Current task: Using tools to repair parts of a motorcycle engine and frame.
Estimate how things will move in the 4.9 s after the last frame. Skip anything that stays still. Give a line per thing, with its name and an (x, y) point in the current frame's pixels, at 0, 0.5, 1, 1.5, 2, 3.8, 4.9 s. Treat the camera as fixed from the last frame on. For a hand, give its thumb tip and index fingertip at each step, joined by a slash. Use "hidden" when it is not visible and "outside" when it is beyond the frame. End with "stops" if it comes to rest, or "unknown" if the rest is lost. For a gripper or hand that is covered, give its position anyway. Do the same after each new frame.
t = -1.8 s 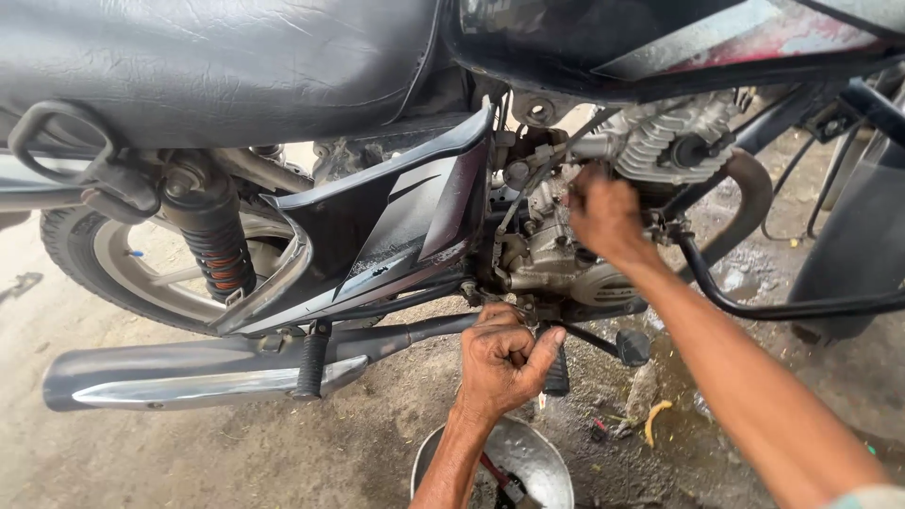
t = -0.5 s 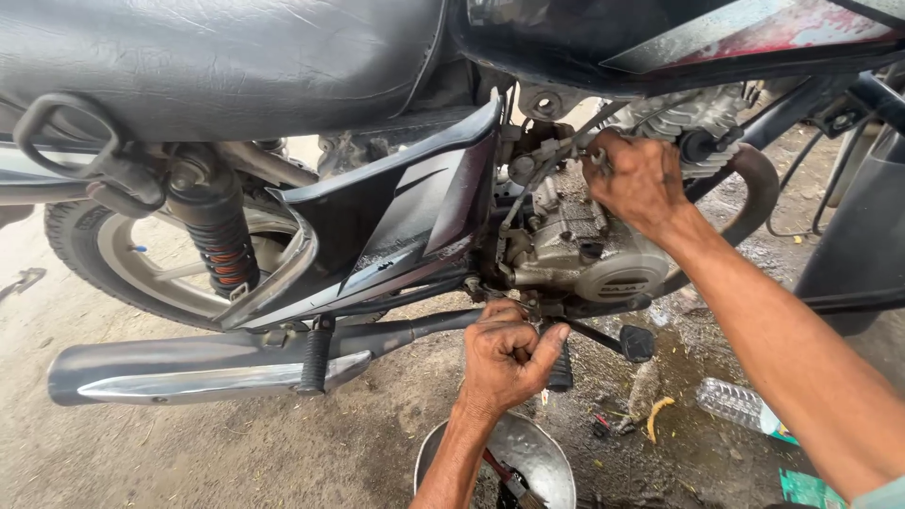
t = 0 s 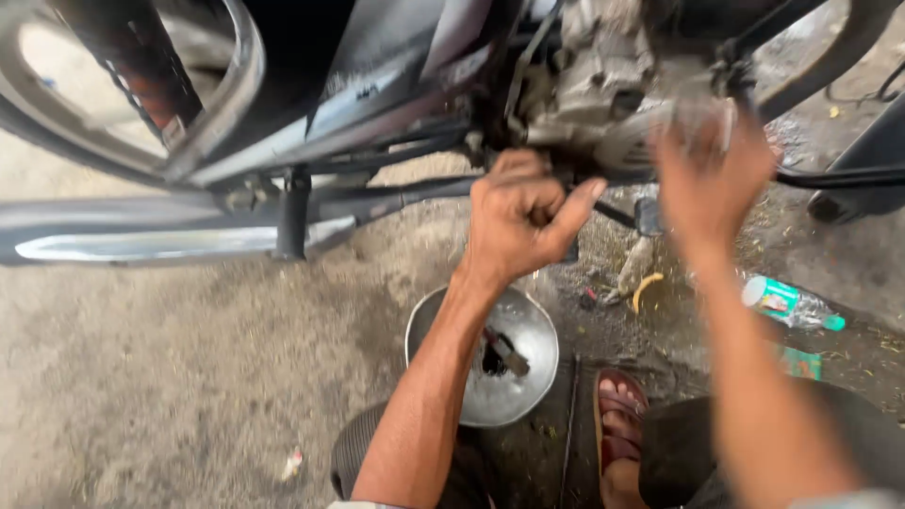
round metal bowl: (482, 353) (486, 347) (436, 297) (474, 293) stops
left hand: (595, 189)/(543, 229) (594, 187)/(548, 230) (595, 184)/(552, 230) (594, 175)/(555, 219) (602, 401)/(587, 374) unknown
right hand: (642, 142)/(660, 130) (534, 382)/(552, 402) (484, 345)/(495, 361) (527, 328)/(539, 365) (637, 323)/(651, 290) outside outside

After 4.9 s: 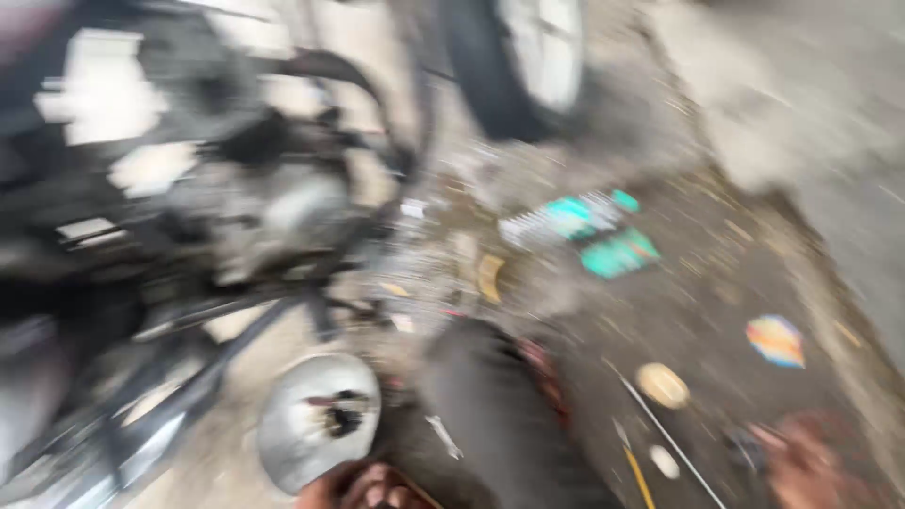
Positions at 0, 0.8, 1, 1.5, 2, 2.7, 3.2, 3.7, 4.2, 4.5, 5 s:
small steel spanner: (444, 436) (280, 166) (245, 141) (241, 138) (241, 136) (269, 128) (251, 120) (247, 126) (241, 128) (237, 120) (234, 122)
right hand: (665, 407)/(669, 393) (231, 199)/(215, 178) (157, 179)/(152, 161) (142, 160)/(148, 162) (148, 155)/(150, 151) (161, 131)/(154, 114) (144, 142)/(141, 136) (148, 139)/(150, 136) (139, 139)/(146, 135) (136, 136)/(141, 133) (123, 132)/(135, 126)

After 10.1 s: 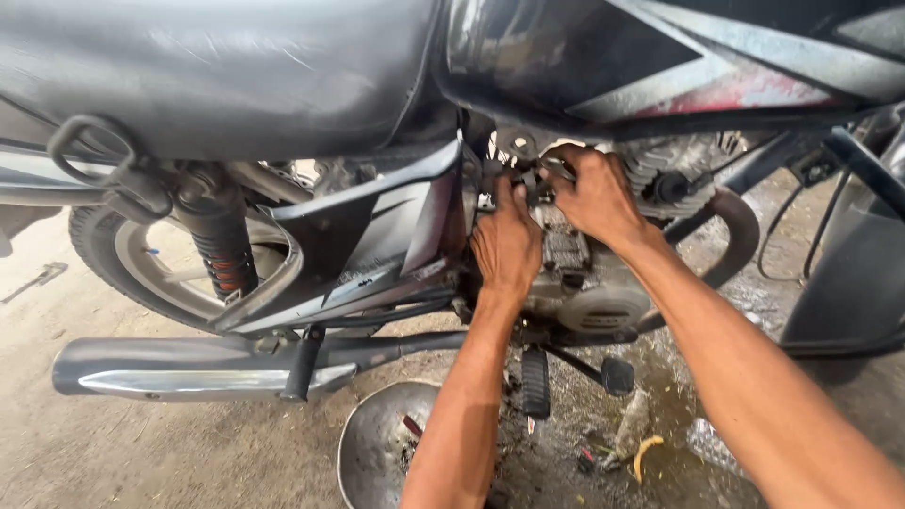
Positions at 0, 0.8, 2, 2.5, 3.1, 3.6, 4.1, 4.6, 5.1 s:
small steel spanner: (557, 170) (573, 183) hidden hidden (574, 242) (539, 218) (524, 220) (533, 228) (537, 223)
left hand: (520, 186)/(506, 172) (506, 191)/(509, 203) (521, 195)/(517, 202) (498, 194)/(497, 207) (494, 206)/(498, 214) (496, 215)/(492, 212) (499, 225)/(497, 223) (490, 219)/(488, 215) (491, 224)/(490, 216)
right hand: (549, 168)/(546, 157) (554, 189)/(551, 173) unknown

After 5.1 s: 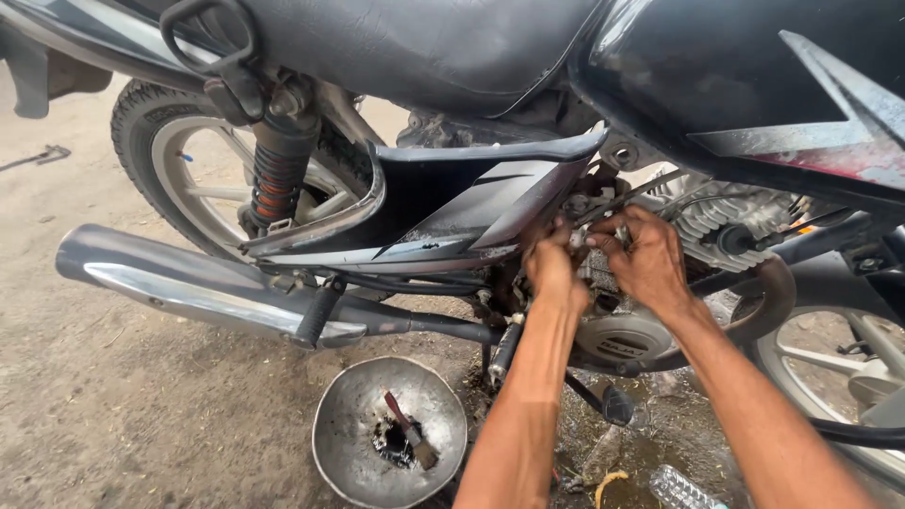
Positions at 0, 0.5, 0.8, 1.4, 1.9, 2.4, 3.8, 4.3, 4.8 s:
small steel spanner: (614, 236) (615, 230) hidden hidden hidden outside hidden outside hidden
yellow screwdriver with green handle: hidden hidden hidden hidden hidden hidden outside outside (649, 432)
left hand: (564, 225)/(564, 217) (563, 223)/(560, 221) (567, 227)/(565, 216) (583, 244)/(574, 225) (551, 205)/(556, 201) (549, 176)/(557, 190) unknown
right hand: (594, 240)/(598, 232) (608, 239)/(599, 229) (652, 242)/(645, 223) (631, 378)/(644, 368) (625, 381)/(636, 368) outside outside outside outside/(660, 480)

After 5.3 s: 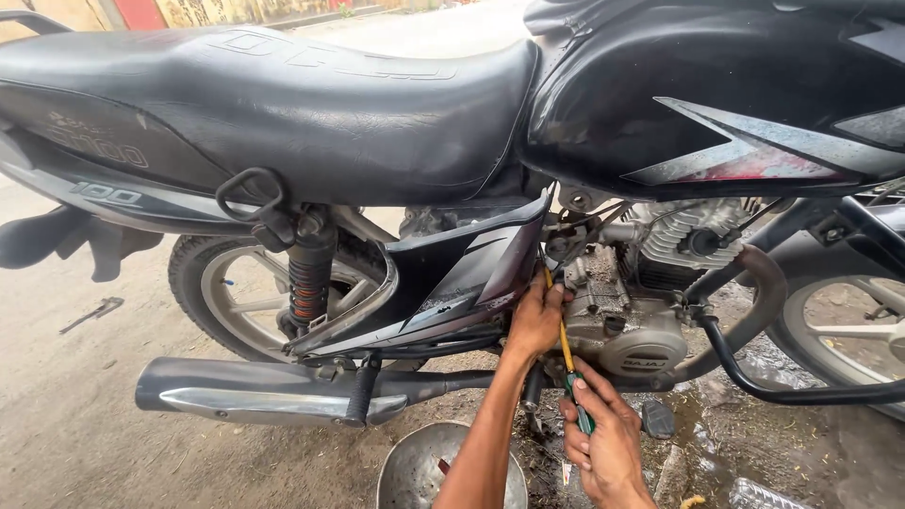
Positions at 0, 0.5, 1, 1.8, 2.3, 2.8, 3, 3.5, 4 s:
left hand: (561, 287)/(553, 267) (559, 283)/(545, 261) (580, 285)/(579, 286) (572, 279)/(564, 273) (582, 280)/(558, 267) (596, 293)/(571, 274) (598, 297)/(569, 273) (590, 296)/(560, 268) (586, 292)/(559, 265)
right hand: (579, 385)/(574, 361) (591, 379)/(578, 359) (573, 381)/(567, 369) (596, 392)/(583, 404) (570, 394)/(584, 377) (573, 377)/(588, 360) (599, 377)/(569, 372) (574, 380)/(548, 388) (586, 372)/(571, 383)

